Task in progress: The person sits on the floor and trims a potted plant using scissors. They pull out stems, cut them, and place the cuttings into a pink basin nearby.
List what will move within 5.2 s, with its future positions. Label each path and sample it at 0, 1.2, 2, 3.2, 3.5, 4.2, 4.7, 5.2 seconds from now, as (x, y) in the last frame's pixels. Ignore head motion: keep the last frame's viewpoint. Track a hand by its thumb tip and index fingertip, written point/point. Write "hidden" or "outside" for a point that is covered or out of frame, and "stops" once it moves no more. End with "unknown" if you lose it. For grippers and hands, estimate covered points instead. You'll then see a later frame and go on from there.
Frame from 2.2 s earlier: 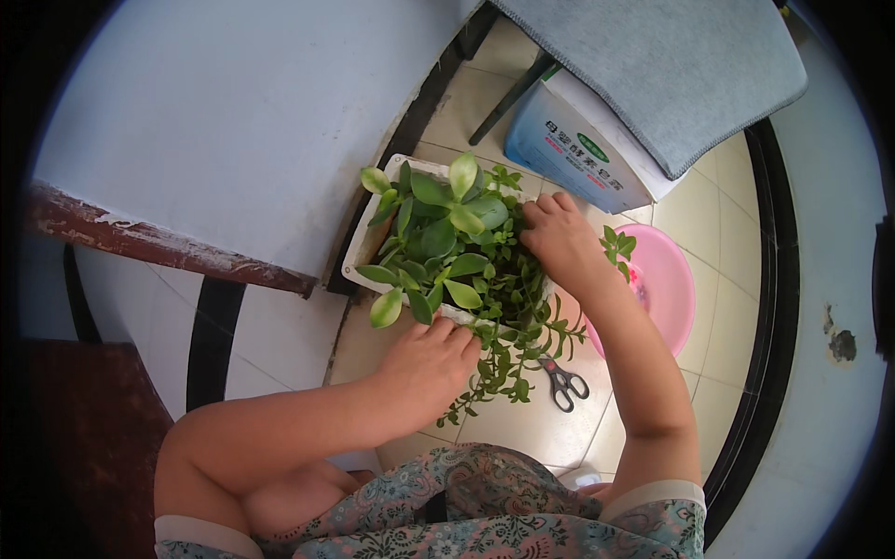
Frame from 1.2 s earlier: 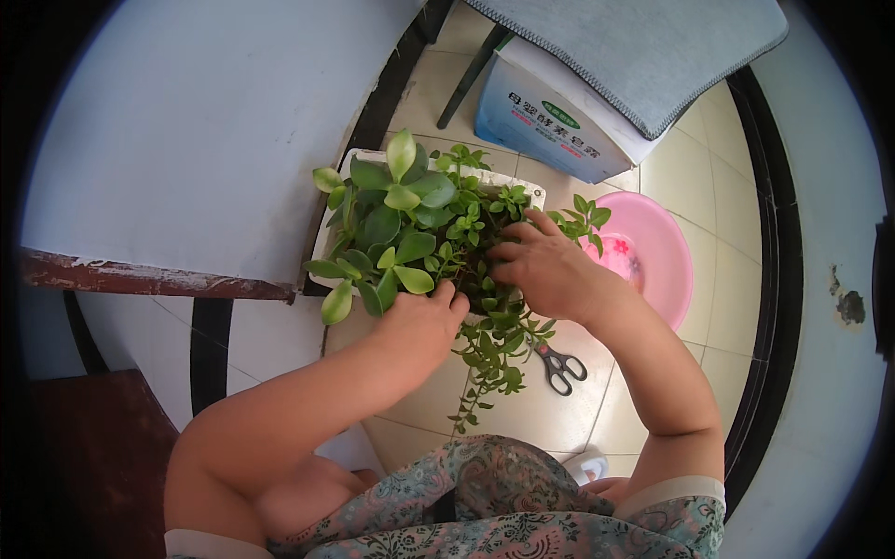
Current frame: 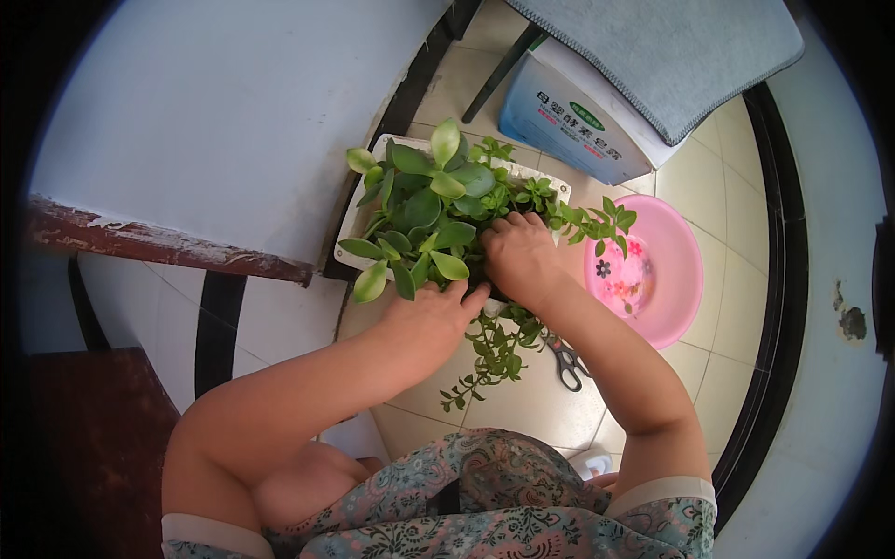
right hand: (495, 258)/(495, 249) (499, 240)/(490, 237) (519, 231)/(519, 228) (504, 232)/(508, 229) (501, 260)/(498, 247) (497, 256)/(496, 252) (498, 248)/(494, 246) (580, 348)/(578, 342)

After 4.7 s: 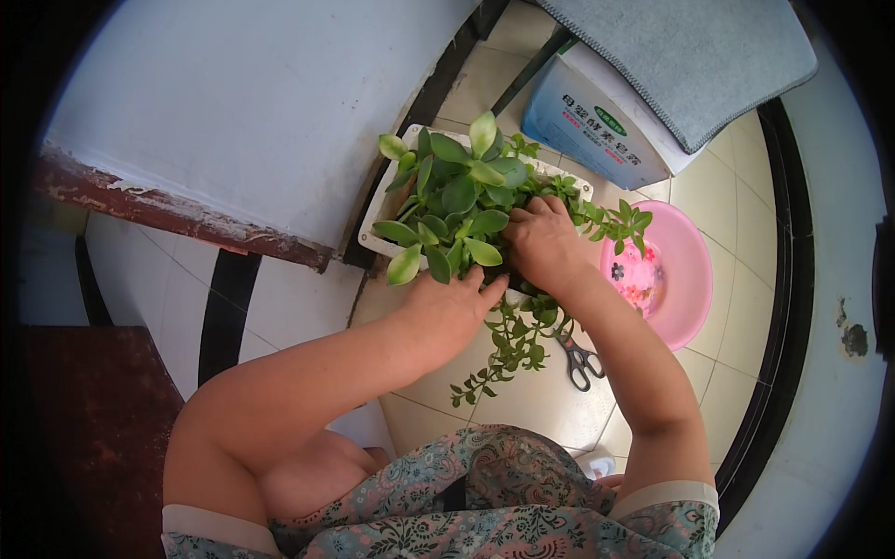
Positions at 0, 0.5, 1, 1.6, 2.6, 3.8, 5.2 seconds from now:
black-handled scissors: (578, 359) (578, 359) (569, 352) (641, 399) (535, 256) (533, 255) (589, 272)
left hand: (463, 307)/(495, 276) (446, 313)/(495, 276) (454, 309)/(497, 277) (466, 304)/(503, 276) (476, 305)/(507, 274) (479, 304)/(507, 275) (470, 293)/(498, 263)
right hand: (518, 243)/(514, 241) (592, 346)/(591, 340) (578, 374)/(583, 349) (658, 427)/(642, 397) (592, 274)/(587, 261) (592, 283)/(585, 268) (627, 307)/(624, 276)

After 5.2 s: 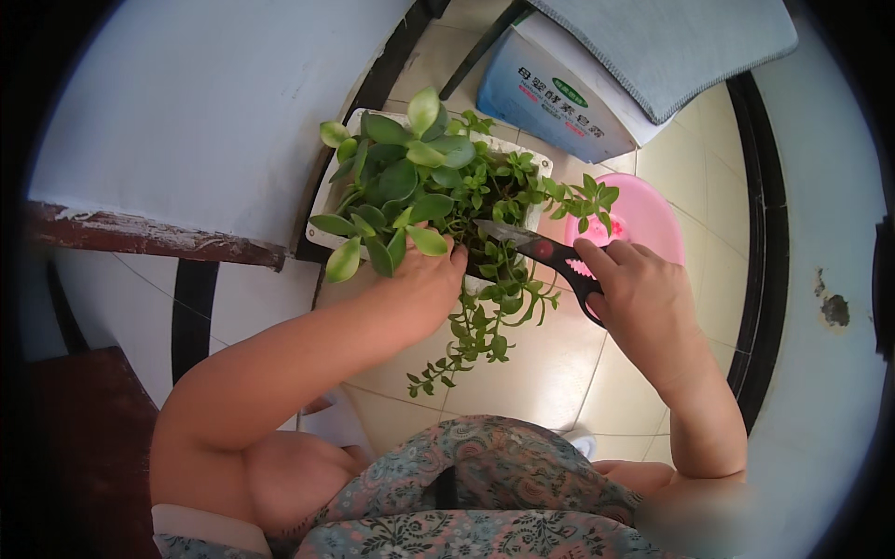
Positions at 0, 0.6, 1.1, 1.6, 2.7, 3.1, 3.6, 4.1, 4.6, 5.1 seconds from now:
black-handled scissors: (554, 254) (551, 247) (532, 242) (516, 240) (525, 240) (526, 243) (582, 227) (596, 237) (663, 212) (675, 230)
small stem cutting: hidden hidden hidden hidden hidden hidden (445, 265) (432, 267) (561, 287) hidden
left hand: (431, 280)/(458, 247) (436, 237)/(437, 224) (436, 228)/(438, 218) (441, 227)/(439, 219) (437, 224)/(435, 216) (435, 219)/(431, 211) (438, 277)/(434, 269) (428, 275)/(426, 260) (556, 304)/(556, 295) (577, 325)/(586, 309)
right hand: (598, 289)/(593, 257) (584, 277)/(584, 257) (572, 267)/(566, 247) (555, 259)/(553, 244) (565, 259)/(560, 241) (570, 269)/(562, 247) (627, 261)/(615, 221) (631, 270)/(624, 232) (686, 257)/(689, 213) (695, 273)/(696, 235)

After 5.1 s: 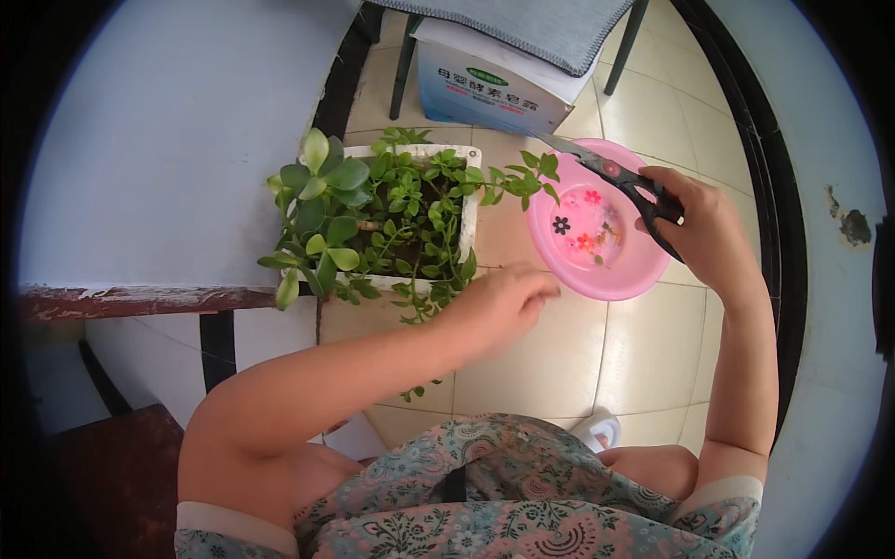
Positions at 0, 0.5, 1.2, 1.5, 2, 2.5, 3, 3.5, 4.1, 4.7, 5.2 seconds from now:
black-handled scissors: (624, 179) (600, 183) (568, 187) (527, 197) (541, 186) (554, 204) (550, 204) (548, 208) (534, 190) (521, 195) (490, 194)
left hand: (541, 307)/(550, 289) (436, 241)/(446, 212) (489, 260)/(492, 217) (486, 256)/(486, 226) (458, 191)/(458, 184) (444, 195)/(444, 193) (443, 188)/(441, 183) (444, 187)/(442, 188) (448, 247)/(461, 225) (443, 259)/(458, 233) (462, 264)/(475, 228)
right hand: (660, 220)/(650, 177) (639, 222)/(626, 179) (613, 225)/(595, 180) (570, 222)/(549, 185) (584, 219)/(570, 181) (598, 234)/(583, 192) (593, 235)/(581, 195) (595, 239)/(579, 199) (580, 219)/(564, 181) (568, 217)/(551, 186) (549, 203)/(525, 178)

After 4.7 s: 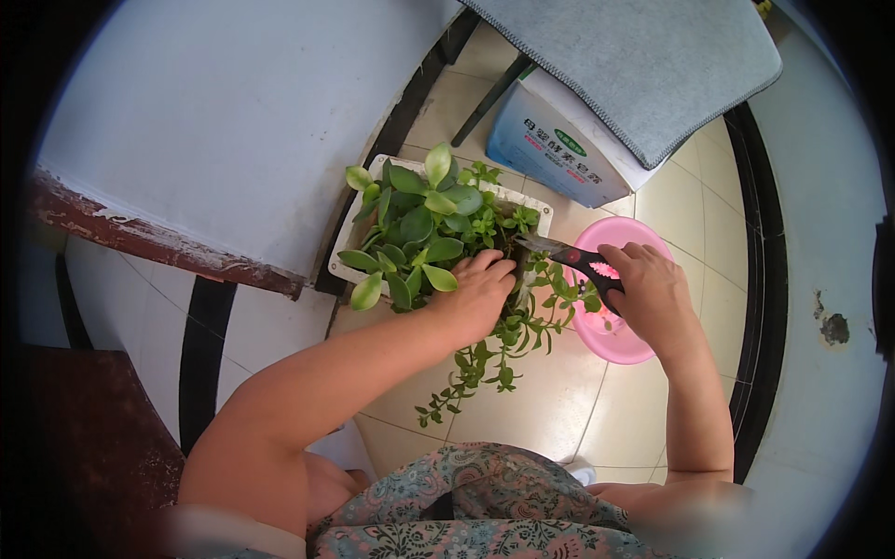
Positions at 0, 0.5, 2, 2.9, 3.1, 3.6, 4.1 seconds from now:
black-handled scissors: (582, 260) (561, 253) (549, 247) (579, 255) (580, 251) (590, 259) (583, 256)
left hand: (490, 296)/(508, 276) (505, 304)/(523, 275) (519, 313)/(525, 282) (501, 253)/(505, 250) (498, 252)/(500, 247) stops
right hand: (614, 288)/(609, 260) (608, 274)/(595, 249) (594, 263)/(589, 255) (614, 290)/(607, 253) (615, 289)/(609, 247) (624, 298)/(618, 254) (618, 295)/(611, 252)

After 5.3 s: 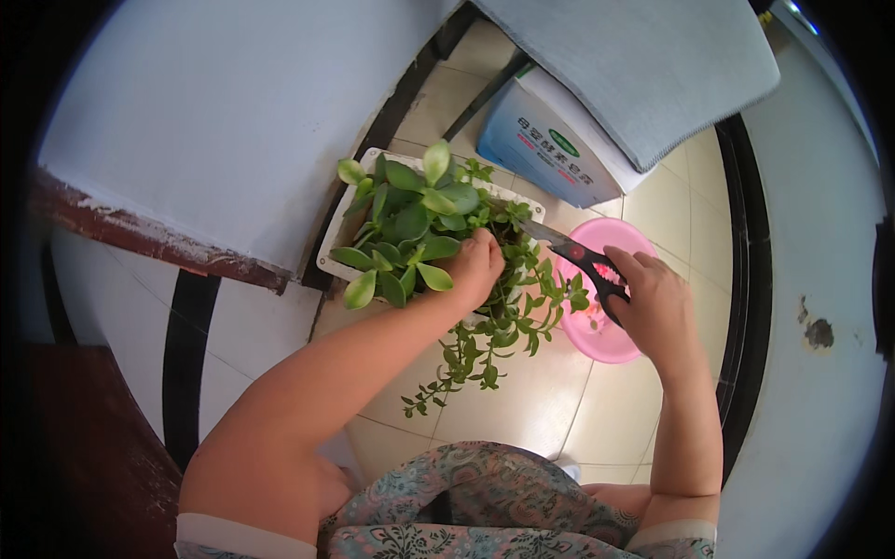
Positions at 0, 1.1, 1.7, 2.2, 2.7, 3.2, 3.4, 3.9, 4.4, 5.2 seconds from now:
black-handled scissors: (585, 259) (607, 255) (598, 250) (600, 252) (602, 260) (596, 252) (599, 255) (593, 254) stops
left hand: (494, 249)/(487, 249) (473, 217)/(464, 213) (494, 218)/(495, 223) (513, 246)/(516, 234) (539, 297)/(532, 285) (513, 312)/(523, 302) (509, 293)/(504, 285) (479, 271)/(490, 242) (481, 242)/(481, 234) (479, 240)/(486, 232)
right hand: (616, 296)/(613, 257) (634, 295)/(636, 262) (625, 289)/(632, 264) (627, 290)/(632, 263) (627, 297)/(632, 266) (624, 289)/(626, 260) (624, 290)/(627, 264) (621, 286)/(624, 268) stops

